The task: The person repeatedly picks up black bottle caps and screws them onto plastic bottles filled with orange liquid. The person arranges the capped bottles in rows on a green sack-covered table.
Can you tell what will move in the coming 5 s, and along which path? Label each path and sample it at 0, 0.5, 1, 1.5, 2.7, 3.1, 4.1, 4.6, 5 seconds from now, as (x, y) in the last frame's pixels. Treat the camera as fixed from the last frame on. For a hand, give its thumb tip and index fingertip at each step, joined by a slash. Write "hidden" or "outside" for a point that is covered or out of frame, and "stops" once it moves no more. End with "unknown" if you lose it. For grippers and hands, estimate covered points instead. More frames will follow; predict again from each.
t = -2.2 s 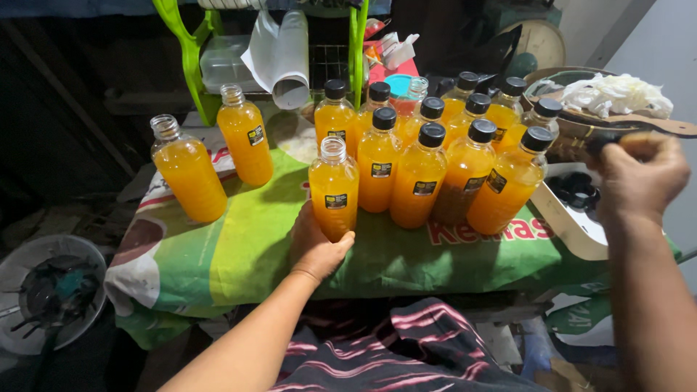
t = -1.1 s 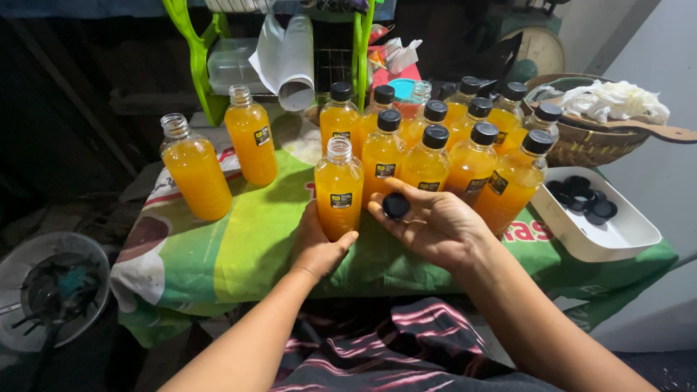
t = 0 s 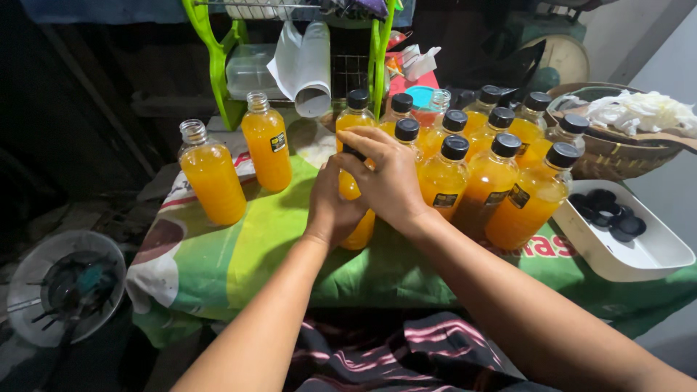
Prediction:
right hand: (340, 159)/(341, 133) (340, 153)/(337, 136) (345, 161)/(343, 139) (338, 162)/(351, 143) (347, 157)/(343, 136) (354, 166)/(346, 140) (345, 160)/(352, 143) (346, 165)/(344, 146) (340, 161)/(353, 135)

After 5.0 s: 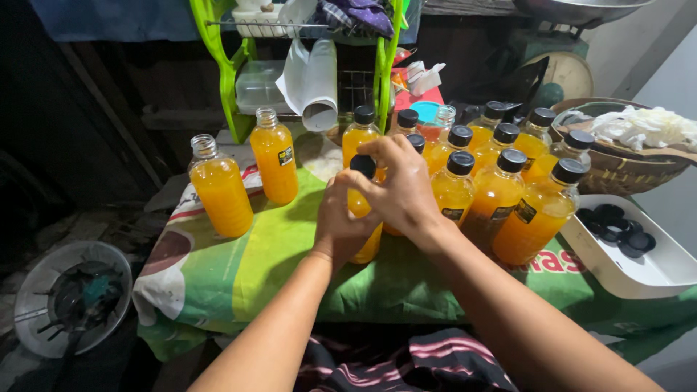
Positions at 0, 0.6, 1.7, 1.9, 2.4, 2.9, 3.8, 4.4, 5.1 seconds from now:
right hand: (350, 176)/(363, 150) (362, 177)/(353, 157) (346, 177)/(356, 154) (360, 185)/(348, 164) (362, 174)/(350, 154) (361, 176)/(348, 151) (346, 175)/(348, 167) (347, 181)/(344, 164) (350, 184)/(344, 168)

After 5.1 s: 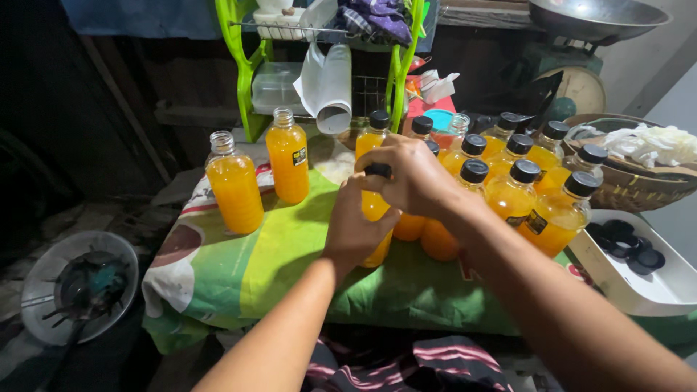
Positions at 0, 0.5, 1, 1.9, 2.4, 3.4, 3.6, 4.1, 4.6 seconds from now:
right hand: (364, 184)/(359, 169) (383, 188)/(363, 168) (367, 188)/(376, 163) (377, 183)/(362, 163) (374, 184)/(363, 165) (373, 189)/(377, 152) (371, 186)/(372, 157) (370, 190)/(375, 168) (374, 192)/(382, 174)

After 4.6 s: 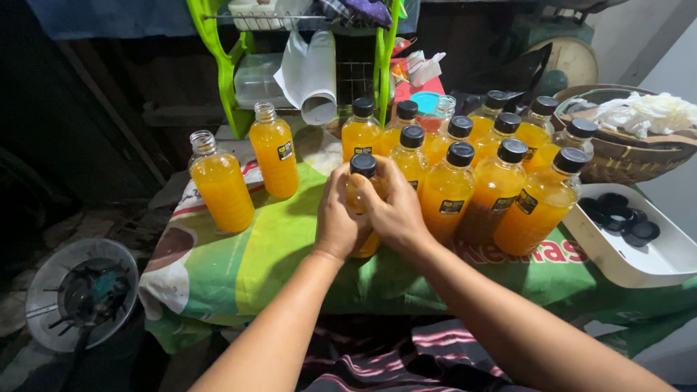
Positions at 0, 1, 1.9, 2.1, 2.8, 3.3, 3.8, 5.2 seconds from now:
plastic bottle of orange liquid: (363, 209) (357, 194) (362, 173) (359, 177) (365, 175) stops
black bottle cap: (363, 164) (358, 150) (364, 135) stops
plastic bottle of orange liquid: (221, 187) (221, 187) (221, 187) (221, 187) (221, 187) (219, 180) (263, 194) (364, 213)
left hand: (375, 195)/(356, 162) (357, 245)/(338, 207) (354, 229)/(336, 194) (349, 240)/(336, 204) (266, 230)/(209, 223) (255, 202)/(207, 192) (290, 221)/(256, 200) (387, 246)/(347, 205)
right hand: (356, 180)/(364, 160) (366, 240)/(379, 230) (366, 234)/(372, 226) (365, 237)/(371, 224) (367, 239)/(371, 235) (364, 241)/(371, 234) (362, 242)/(369, 235) (371, 259)/(375, 223)

